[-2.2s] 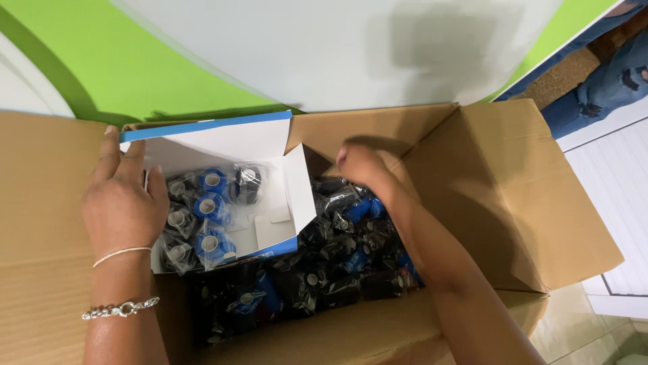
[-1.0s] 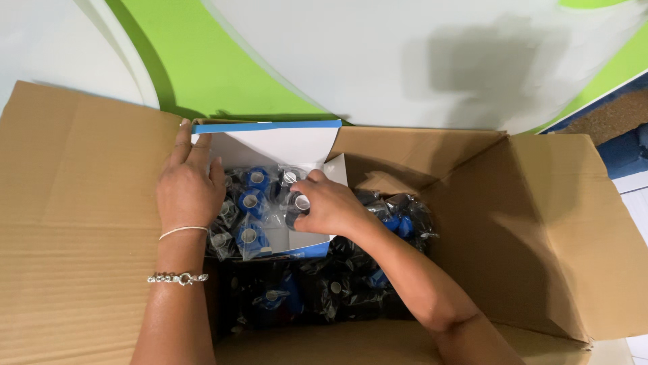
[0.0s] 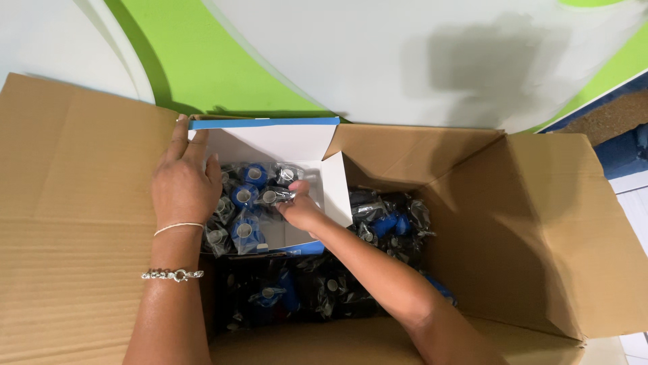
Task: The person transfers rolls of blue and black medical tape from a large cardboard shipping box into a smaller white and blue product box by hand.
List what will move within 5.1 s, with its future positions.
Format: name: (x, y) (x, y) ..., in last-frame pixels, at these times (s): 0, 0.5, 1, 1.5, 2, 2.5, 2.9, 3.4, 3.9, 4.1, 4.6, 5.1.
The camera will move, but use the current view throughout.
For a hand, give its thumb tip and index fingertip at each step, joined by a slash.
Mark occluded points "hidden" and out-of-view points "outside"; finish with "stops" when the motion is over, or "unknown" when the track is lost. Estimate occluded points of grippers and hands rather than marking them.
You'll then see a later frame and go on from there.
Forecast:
wrapped black tape roll: hidden hidden hidden hidden hidden hidden hidden hidden hidden (337, 272) (318, 215) (274, 222)
right hand: (280, 205)/(293, 190) (275, 172)/(280, 182) (284, 166)/(274, 182) (284, 163)/(302, 174) (275, 178)/(305, 171) (280, 207)/(276, 209) (356, 155)/(356, 150) (344, 283)/(343, 272) (339, 290)/(327, 283) (349, 282)/(338, 277) (327, 236)/(306, 196) (267, 236)/(271, 209)

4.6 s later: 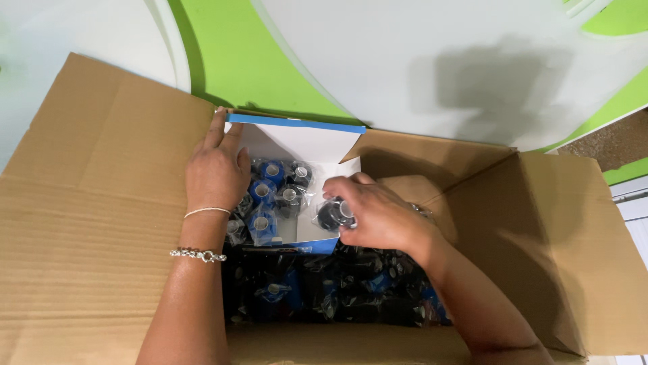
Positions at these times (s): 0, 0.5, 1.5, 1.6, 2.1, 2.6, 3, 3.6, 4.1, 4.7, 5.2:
wrapped black tape roll: (335, 214) (288, 218) (286, 229) stops
wrapped black tape roll: hidden hidden hidden hidden hidden hidden hidden (388, 200) (330, 194) (320, 181) (324, 180)
right hand: (344, 234)/(327, 193) (281, 231)/(287, 206) (296, 216)/(301, 211) (303, 196)/(309, 184) (294, 184)/(301, 186) (380, 144)/(370, 137) (362, 233)/(359, 224) (402, 199)/(399, 181) (341, 203)/(322, 181) (331, 176)/(329, 173) (334, 180)/(326, 175)

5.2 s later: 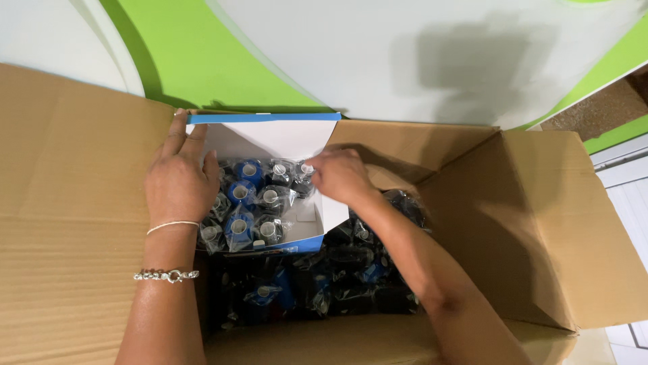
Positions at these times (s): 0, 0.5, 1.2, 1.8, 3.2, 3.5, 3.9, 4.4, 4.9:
wrapped black tape roll: hidden hidden hidden (346, 226) (291, 196) (296, 196) stops
right hand: (315, 174)/(307, 170) (392, 217)/(389, 223) (360, 243)/(361, 219) (337, 239)/(346, 220) (302, 210)/(301, 186) (302, 210)/(307, 198) (322, 177)/(316, 171) (357, 271)/(355, 253) (399, 189)/(388, 166)

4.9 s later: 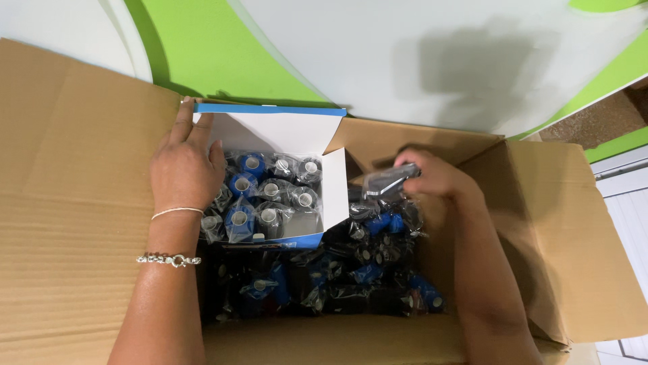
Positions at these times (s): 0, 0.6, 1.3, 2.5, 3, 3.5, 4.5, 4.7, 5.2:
wrapped black tape roll: (390, 180) (319, 205) (314, 203) (298, 221) stops
left hand: (216, 147)/(209, 111) (217, 148)/(208, 111) (280, 194)/(277, 191) (270, 212)/(273, 189) (236, 159)/(225, 116) (236, 158)/(223, 111) stops
right hand: (401, 192)/(392, 168) (319, 195)/(320, 185) (314, 203)/(306, 192) (304, 244)/(298, 229) (307, 186)/(310, 177) (309, 196)/(312, 193) (286, 221)/(274, 217) (267, 203)/(265, 186) (256, 212)/(243, 189)

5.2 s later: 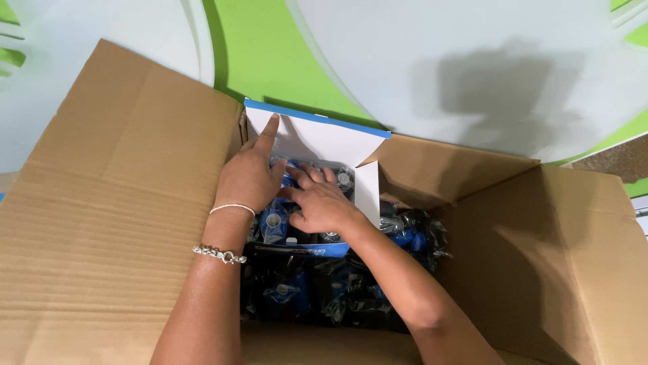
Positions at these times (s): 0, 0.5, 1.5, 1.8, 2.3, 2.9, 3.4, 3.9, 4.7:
left hand: (282, 163)/(275, 117) (282, 163)/(273, 117) (274, 223)/(263, 217) (265, 250)/(263, 241) (274, 192)/(266, 195) (271, 199)/(265, 199) (272, 193)/(266, 189) (269, 145)/(266, 129) (268, 156)/(250, 111)
right hand: (293, 217)/(282, 194) (273, 210)/(274, 194) (376, 196)/(372, 178) (331, 238)/(333, 234) (249, 262)/(254, 247) (246, 280)/(246, 249) (267, 238)/(272, 224) (313, 179)/(306, 170) (291, 211)/(285, 178)

